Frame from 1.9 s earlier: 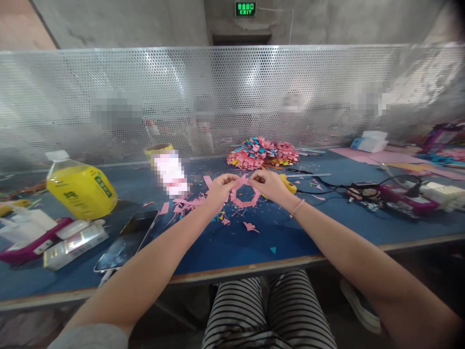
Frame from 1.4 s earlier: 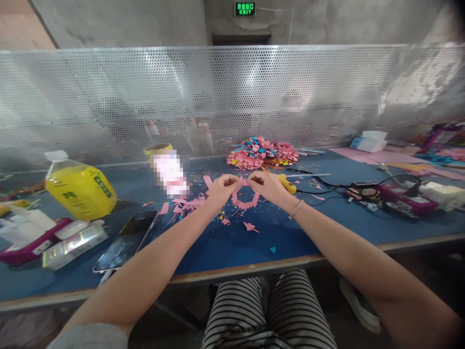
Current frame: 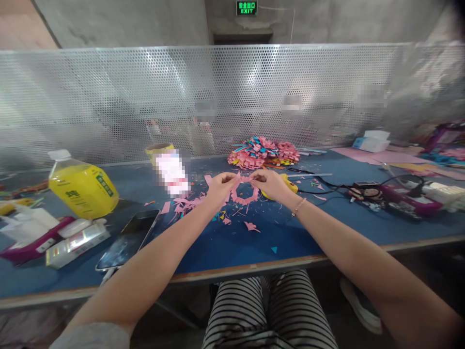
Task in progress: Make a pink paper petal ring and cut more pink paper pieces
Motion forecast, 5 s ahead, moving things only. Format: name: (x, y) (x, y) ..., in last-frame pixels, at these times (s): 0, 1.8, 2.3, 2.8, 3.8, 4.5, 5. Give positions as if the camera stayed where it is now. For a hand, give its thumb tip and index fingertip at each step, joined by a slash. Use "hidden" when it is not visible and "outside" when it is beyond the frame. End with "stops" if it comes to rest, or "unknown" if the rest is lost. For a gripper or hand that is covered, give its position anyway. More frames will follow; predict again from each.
pink paper petal ring: (245, 190) (243, 194) (242, 199) (242, 199) (241, 199) (234, 187) (232, 182)
yellow hot glue gun: (288, 182) (280, 178) (333, 159) (328, 169) (335, 173) stops
left hand: (240, 178)/(239, 178) (236, 190)/(235, 188) (231, 191)/(234, 188) (179, 218)/(180, 213) (233, 187)/(232, 193) (235, 188)/(229, 186) (231, 185)/(227, 184)
right hand: (251, 182)/(249, 181) (288, 178)/(290, 183) (335, 167)/(345, 164) (325, 172)/(332, 167) (251, 193)/(248, 190) (244, 182)/(245, 177) (257, 175)/(260, 172)

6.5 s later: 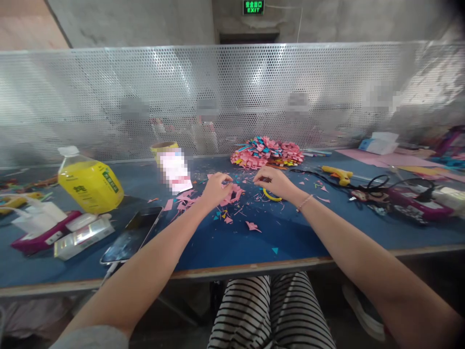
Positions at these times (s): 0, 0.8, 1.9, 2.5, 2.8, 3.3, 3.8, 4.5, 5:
pink paper petal ring: (231, 194) (232, 193) (243, 189) (244, 190) (244, 195) stops
left hand: (231, 184)/(233, 184) (233, 185)/(236, 187) (237, 200)/(238, 196) (237, 192)/(240, 191) (248, 188)/(249, 183) (251, 188)/(253, 190) (247, 189)/(249, 192) (244, 190)/(246, 193) (243, 187)/(242, 188)
right hand: (256, 183)/(255, 184) (266, 179)/(265, 180) (272, 172)/(273, 173) (258, 176)/(258, 181) (254, 180)/(258, 190) (252, 191)/(255, 194) (250, 191)/(251, 194) (251, 186)/(252, 191) (255, 179)/(254, 186)

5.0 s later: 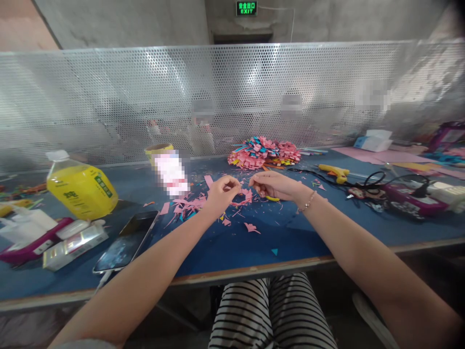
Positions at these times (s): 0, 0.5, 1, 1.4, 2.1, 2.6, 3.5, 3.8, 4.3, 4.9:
pink paper petal ring: (241, 197) (241, 197) (243, 197) (242, 197) (241, 197) (239, 199) (238, 185) (241, 183) (250, 191) (249, 189)
left hand: (240, 188)/(239, 189) (231, 186)/(228, 187) (238, 209)/(241, 210) (242, 202)/(245, 204) (239, 187)/(239, 188) (232, 195)/(231, 196) (231, 182)/(226, 182) (236, 181)/(229, 181) (244, 189)/(238, 187) (242, 187)/(235, 187)
right hand: (252, 180)/(251, 187) (254, 195)/(257, 198) (252, 199)/(254, 204) (251, 181)/(251, 185) (259, 172)/(256, 175) (289, 175)/(289, 174) (271, 190)/(277, 182) (268, 177)/(260, 176) (242, 189)/(246, 185) (247, 188)/(253, 185)

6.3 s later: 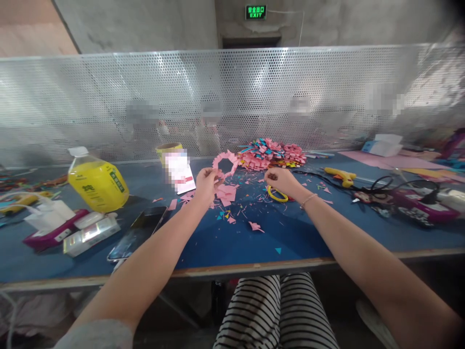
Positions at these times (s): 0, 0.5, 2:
pink paper petal ring: (225, 166) (244, 176) (226, 166)
left hand: (220, 170)/(215, 171) (238, 178)/(233, 179) (219, 171)/(214, 171)
right hand: (267, 180)/(267, 183) (266, 169)/(268, 170) (269, 195)/(270, 196)

